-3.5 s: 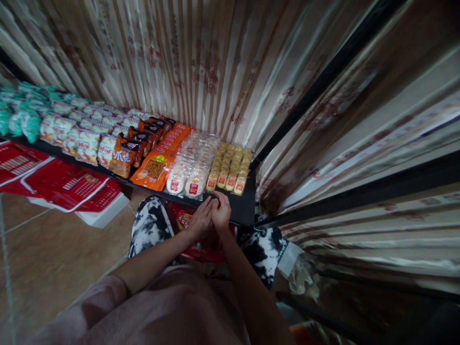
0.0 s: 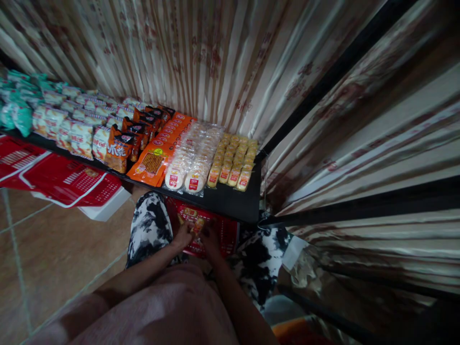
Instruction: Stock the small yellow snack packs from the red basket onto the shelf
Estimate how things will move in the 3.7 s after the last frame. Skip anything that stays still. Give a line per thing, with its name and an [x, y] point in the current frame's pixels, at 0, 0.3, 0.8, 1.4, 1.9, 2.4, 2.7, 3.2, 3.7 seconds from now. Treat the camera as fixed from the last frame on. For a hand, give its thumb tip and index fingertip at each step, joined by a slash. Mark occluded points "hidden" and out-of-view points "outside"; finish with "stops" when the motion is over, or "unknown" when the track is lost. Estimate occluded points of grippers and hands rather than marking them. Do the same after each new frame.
small yellow snack pack: [196, 227] [196, 230] [203, 222] [223, 197] [226, 183] [224, 179] stops
left hand: [193, 235]/[195, 228] [193, 239]/[196, 239] [198, 232]/[201, 234] [211, 217]/[220, 204] [216, 214]/[224, 200] [219, 207]/[224, 192] [220, 206]/[224, 192] [219, 206]/[224, 194] [219, 207]/[224, 196]
right hand: [200, 233]/[200, 227] [199, 237]/[201, 230] [204, 232]/[209, 221] [223, 204]/[227, 196] [228, 190]/[232, 183] [227, 185]/[230, 177] [227, 187]/[231, 180] [226, 194]/[223, 186] [228, 196]/[223, 185]

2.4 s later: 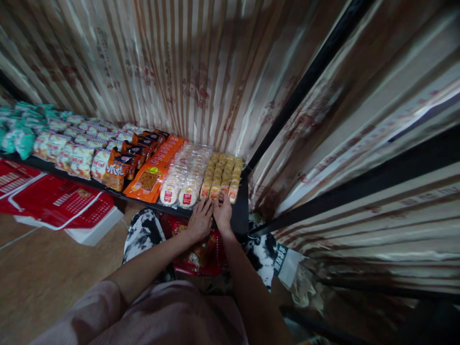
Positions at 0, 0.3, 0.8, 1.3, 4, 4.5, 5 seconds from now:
right hand: [217, 198]/[220, 191] [217, 201]/[221, 194] [217, 206]/[214, 199] [218, 209]/[214, 199] unknown

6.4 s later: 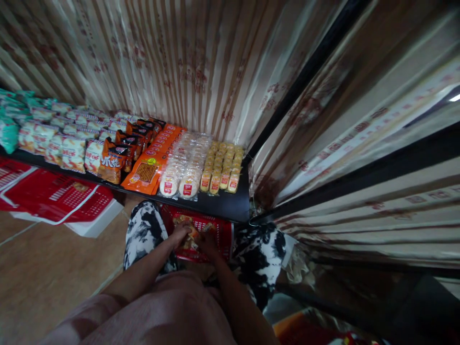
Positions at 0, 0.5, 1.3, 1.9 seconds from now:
small yellow snack pack: [194, 235] [194, 235] [219, 208] [227, 189]
left hand: [194, 231]/[193, 226] [198, 233]/[196, 229] [211, 213]/[212, 205] [222, 200]/[226, 193]
right hand: [196, 239]/[194, 236] [195, 243]/[195, 237] [214, 213]/[219, 206] [226, 195]/[231, 187]

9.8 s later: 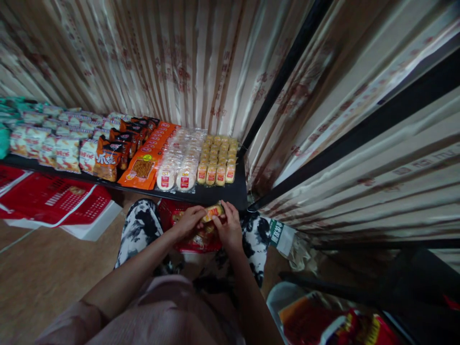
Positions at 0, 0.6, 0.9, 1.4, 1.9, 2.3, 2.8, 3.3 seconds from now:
small yellow snack pack: [213, 213] [217, 211] [228, 197] [234, 182] [232, 179] stops
left hand: [208, 211]/[209, 215] [216, 203]/[210, 209] [218, 189]/[220, 190] [220, 191]/[227, 179] stops
right hand: [215, 216]/[222, 202] [217, 216]/[218, 202] [225, 203]/[230, 193] [231, 185]/[238, 182] [231, 181]/[235, 177] stops

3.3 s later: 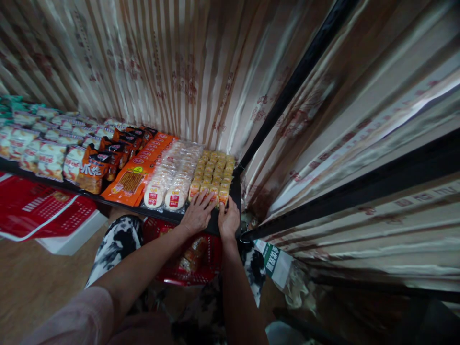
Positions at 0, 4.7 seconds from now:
left hand: [209, 214]/[219, 201] [169, 245]/[170, 235]
right hand: [224, 203]/[228, 196] [185, 252]/[180, 247]

